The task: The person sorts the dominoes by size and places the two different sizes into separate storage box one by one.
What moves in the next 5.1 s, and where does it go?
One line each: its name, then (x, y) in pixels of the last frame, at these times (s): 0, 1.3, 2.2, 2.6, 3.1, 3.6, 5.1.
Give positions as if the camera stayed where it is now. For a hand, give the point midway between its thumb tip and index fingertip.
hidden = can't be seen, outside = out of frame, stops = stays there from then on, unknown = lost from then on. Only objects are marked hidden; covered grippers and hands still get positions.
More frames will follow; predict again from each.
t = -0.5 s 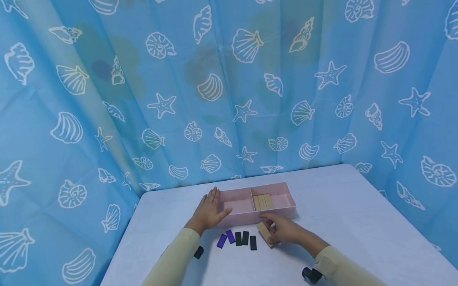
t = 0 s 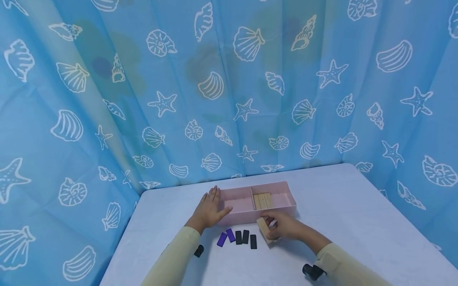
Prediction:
large wooden domino block: (265, 230) (276, 204) (275, 195) (272, 198) stops
right hand: (264, 223) (276, 197) (275, 191) (273, 193) (275, 194) (277, 196) (277, 197)

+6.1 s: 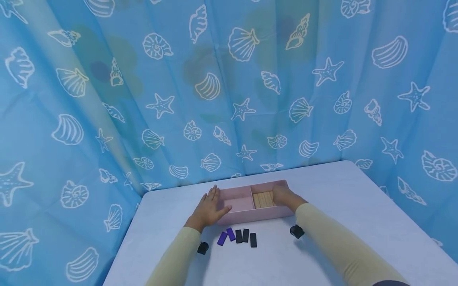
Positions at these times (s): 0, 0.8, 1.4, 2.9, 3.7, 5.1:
small purple domino: (222, 238) (222, 238) (222, 238) (222, 238) (222, 238) (223, 210)
left hand: (229, 195) (225, 197) (220, 203) (228, 235) (229, 236) (228, 207)
right hand: (277, 196) (274, 183) (273, 183) (272, 185) (275, 188) (277, 188)

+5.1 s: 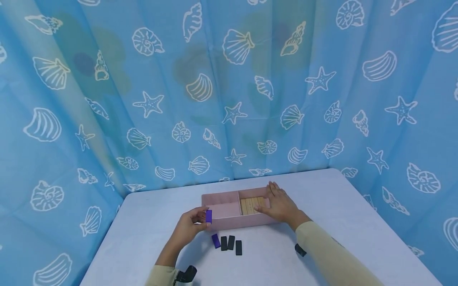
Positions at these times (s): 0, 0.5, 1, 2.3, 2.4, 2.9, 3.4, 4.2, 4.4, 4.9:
small purple domino: (209, 216) (210, 207) (215, 203) (225, 196) (227, 196) (229, 204) (233, 208) (237, 207) stops
left hand: (214, 213) (216, 204) (220, 200) (229, 194) (228, 194) (231, 201) (233, 203) (238, 203) (238, 202) (236, 200)

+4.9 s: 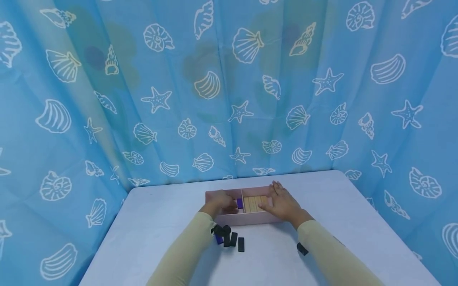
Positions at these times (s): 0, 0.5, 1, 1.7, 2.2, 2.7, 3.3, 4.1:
small purple domino: (219, 239) (219, 239) (219, 239) (219, 239) (218, 237) (219, 237) (218, 236) (222, 211)
left hand: (239, 197) (234, 196) (223, 201) (220, 224) (222, 230) (223, 234) (223, 230) (225, 207)

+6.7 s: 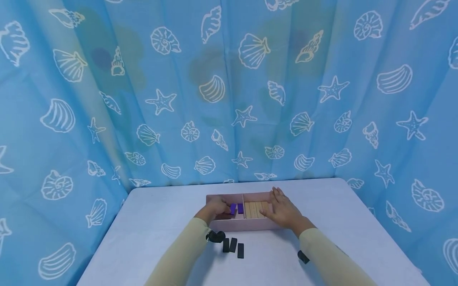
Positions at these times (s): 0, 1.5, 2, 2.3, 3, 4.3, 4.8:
left hand: (234, 206) (236, 207) (236, 203) (236, 201) (235, 205) (227, 236) (228, 238)

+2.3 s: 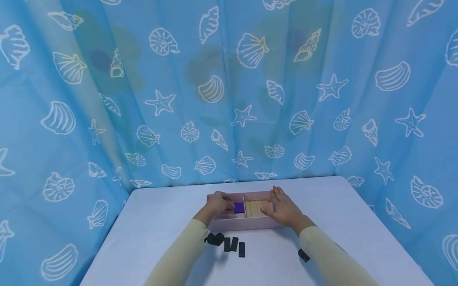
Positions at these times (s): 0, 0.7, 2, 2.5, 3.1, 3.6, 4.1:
left hand: (237, 200) (235, 205) (228, 235) (229, 237) (230, 239) (229, 235) (231, 233)

